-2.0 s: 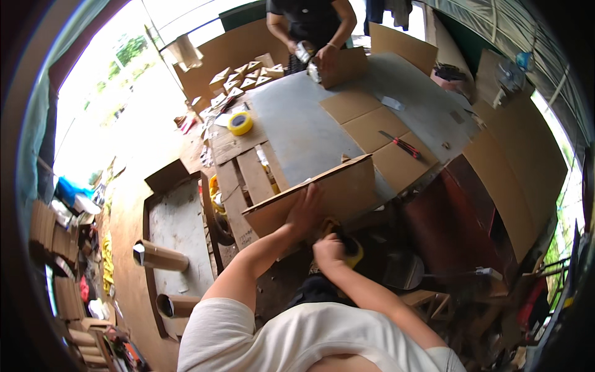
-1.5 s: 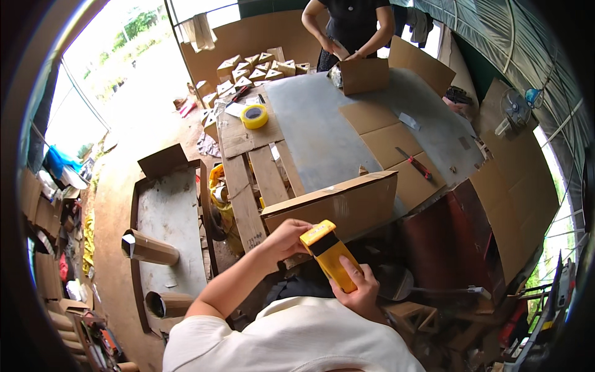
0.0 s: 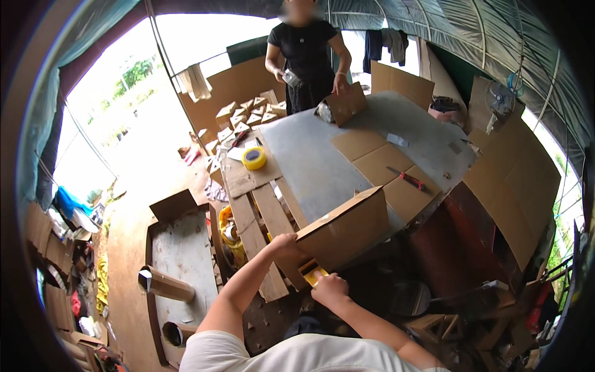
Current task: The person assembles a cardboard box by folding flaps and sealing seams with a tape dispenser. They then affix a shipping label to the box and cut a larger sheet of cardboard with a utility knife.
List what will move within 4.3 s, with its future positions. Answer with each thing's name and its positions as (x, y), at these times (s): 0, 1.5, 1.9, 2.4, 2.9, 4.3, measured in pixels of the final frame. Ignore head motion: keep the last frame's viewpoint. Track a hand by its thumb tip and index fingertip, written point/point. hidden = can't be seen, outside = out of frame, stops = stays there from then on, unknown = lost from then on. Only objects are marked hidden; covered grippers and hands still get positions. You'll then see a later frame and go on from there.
long triangular cardboard box: (339, 232) (354, 220) (354, 220) (340, 210) (345, 211) (325, 181)
yellow tape dispenser with tape roll: (316, 275) (409, 187) (393, 176) (392, 197) (402, 211) (413, 199)
left hand: (305, 257)/(296, 241) (383, 161)/(386, 180) (346, 172)/(348, 176) (374, 203)/(355, 195) (377, 207)/(376, 191) (340, 178)/(334, 163)
right hand: (315, 287)/(316, 274) (421, 188)/(414, 178) (401, 176)/(389, 169) (402, 197)/(384, 191) (413, 212)/(401, 203) (424, 201)/(409, 184)

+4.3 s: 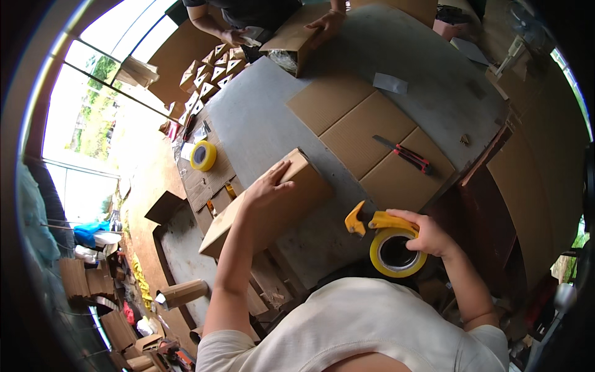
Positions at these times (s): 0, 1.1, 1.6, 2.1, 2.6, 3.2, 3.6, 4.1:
long triangular cardboard box: (270, 205) (287, 235) (291, 242) (309, 258) (300, 262) (271, 203) (276, 229) (294, 235)
yellow tape dispenser with tape roll: (390, 240) (376, 206) (375, 218) (373, 296) (362, 285) (408, 236) (373, 194) (353, 190)
left hand: (293, 187)/(286, 160) (311, 207)/(306, 210) (347, 238)/(339, 200) (347, 231)/(354, 211) (347, 237)/(356, 222) (276, 158)/(276, 147) (327, 223)/(319, 191) (308, 186)/(311, 188)
right hand: (409, 242)/(389, 210) (392, 205)/(371, 186) (390, 221)/(374, 203) (383, 310)/(388, 281) (365, 282)/(355, 259) (423, 243)/(417, 210) (391, 197)/(374, 172) (374, 189)/(351, 169)

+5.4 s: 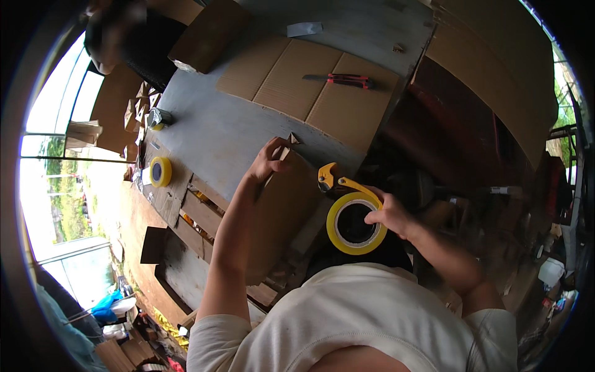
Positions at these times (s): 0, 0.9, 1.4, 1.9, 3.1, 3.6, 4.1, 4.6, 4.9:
long triangular cardboard box: (277, 212) (277, 202) (268, 210) (227, 197) (259, 209) (257, 210) (222, 181) (268, 210) (270, 218)
yellow tape dispenser with tape roll: (353, 212) (296, 250) (361, 146) (324, 123) (301, 176) (301, 170) (298, 173) (308, 161) (336, 166)
left hand: (286, 168)/(289, 148) (278, 165)/(285, 145) (274, 208)/(251, 198) (223, 185)/(202, 165) (266, 150)/(258, 148) (277, 140)/(264, 163) (207, 120)/(206, 136) (253, 157)/(249, 151) (298, 152)/(269, 166)
right hand: (367, 217)/(358, 190) (300, 238)/(290, 232) (382, 148)/(361, 119) (349, 123)/(325, 96) (329, 199)/(305, 173) (326, 193)/(306, 169) (321, 192)/(301, 169) (334, 175)/(310, 157) (359, 178)/(334, 160)

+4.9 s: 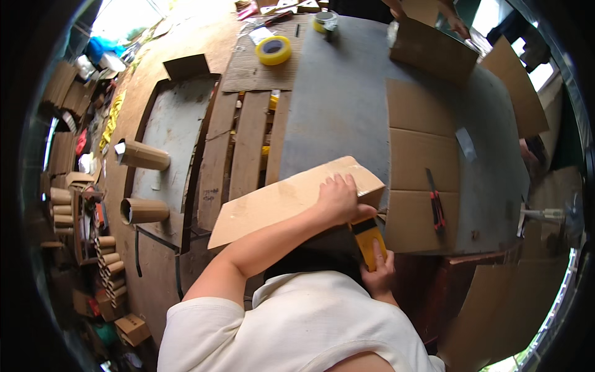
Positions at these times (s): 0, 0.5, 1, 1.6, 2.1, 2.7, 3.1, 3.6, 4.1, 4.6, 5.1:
long triangular cardboard box: (296, 205) (277, 140) (275, 151) (292, 168) (306, 197) (298, 191) (297, 190) (282, 177) (253, 147) (278, 177) (246, 160)
yellow tape dispenser with tape roll: (369, 242) (356, 221) (331, 144) (376, 230) (368, 243) (326, 234) (318, 223) (329, 240) (275, 164) (314, 216) (312, 221)
left hand: (370, 207)/(343, 180) (318, 95)/(308, 91) (329, 121)/(324, 99) (284, 172)/(271, 147) (285, 206)/(283, 181) (281, 169)/(281, 169) (299, 178)/(281, 181) (272, 138)/(255, 148) (272, 130)/(261, 112) (296, 182)/(280, 157) (223, 127)/(218, 141)
right hand: (366, 263)/(375, 241) (356, 247)/(365, 223) (331, 160)/(336, 148) (378, 240)/(386, 216) (371, 261)/(384, 241) (341, 259)/(334, 242) (330, 248)/(323, 228) (336, 264)/(335, 246) (290, 192)/(279, 165) (328, 238)/(317, 217) (326, 241)/(313, 221)

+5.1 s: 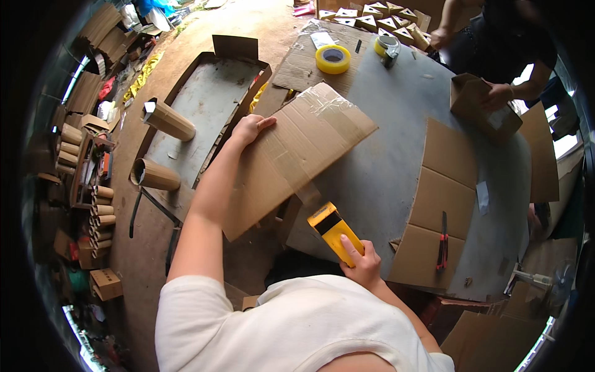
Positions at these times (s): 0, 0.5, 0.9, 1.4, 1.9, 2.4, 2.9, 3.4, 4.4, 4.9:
long triangular cardboard box: (288, 158) (284, 149) (261, 127) (267, 141) (267, 134) (280, 147) (302, 149) (296, 134) (314, 211) (316, 207)
yellow tape dispenser with tape roll: (337, 234) (310, 187) (288, 164) (265, 135) (287, 142) (388, 207) (403, 239) stops
red and black utility knife: (443, 243) (443, 243) (443, 243) (443, 243) (443, 243) (443, 243) (443, 243) (443, 243) (445, 243) (396, 257)
left hand: (273, 119)/(264, 130) (282, 155)/(271, 132) (248, 104)/(247, 106) (248, 111)/(249, 121) (261, 123)/(260, 109) (275, 160)/(263, 130) (287, 178)/(302, 155) (249, 71)/(234, 70) (263, 188)/(264, 173) (351, 217)/(356, 197)
right hand: (343, 256)/(341, 235) (325, 225)/(320, 199) (308, 201)/(300, 174) (285, 172)/(277, 149) (291, 164)/(290, 152) (386, 229)/(397, 209) (345, 212)/(343, 218) (338, 181)/(346, 171) (436, 251)/(450, 244) (390, 263)/(402, 257)

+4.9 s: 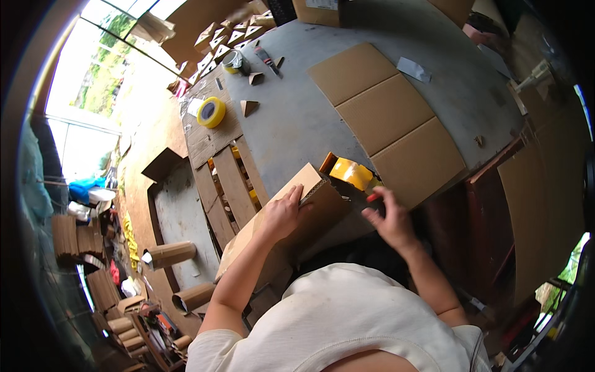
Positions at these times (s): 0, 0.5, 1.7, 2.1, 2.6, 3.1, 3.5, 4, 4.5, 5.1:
long triangular cardboard box: (284, 221) (260, 234) (242, 234) (259, 232) (261, 231) (259, 231) (271, 227) (241, 221) (267, 235) (267, 229)
red and black utility knife: (370, 197) (283, 226) (313, 221) (289, 183) (287, 206) (445, 197) (327, 204) (308, 224) (296, 189) (276, 204)
left hand: (309, 205)/(299, 187) (283, 228)/(276, 209) (241, 181)/(246, 181) (288, 215)/(277, 194) (290, 216)/(278, 195) (290, 217)/(279, 196) (279, 205)/(272, 182) (250, 174)/(250, 177) (286, 208)/(275, 187) (278, 214)/(276, 191)
right hand: (374, 205)/(379, 190) (290, 241)/(305, 236) (299, 215)/(305, 220) (288, 194)/(304, 186) (293, 216)/(309, 215) (419, 200)/(422, 202) (319, 207)/(322, 202) (298, 231)/(309, 235) (294, 197)/(310, 193) (280, 217)/(296, 216)

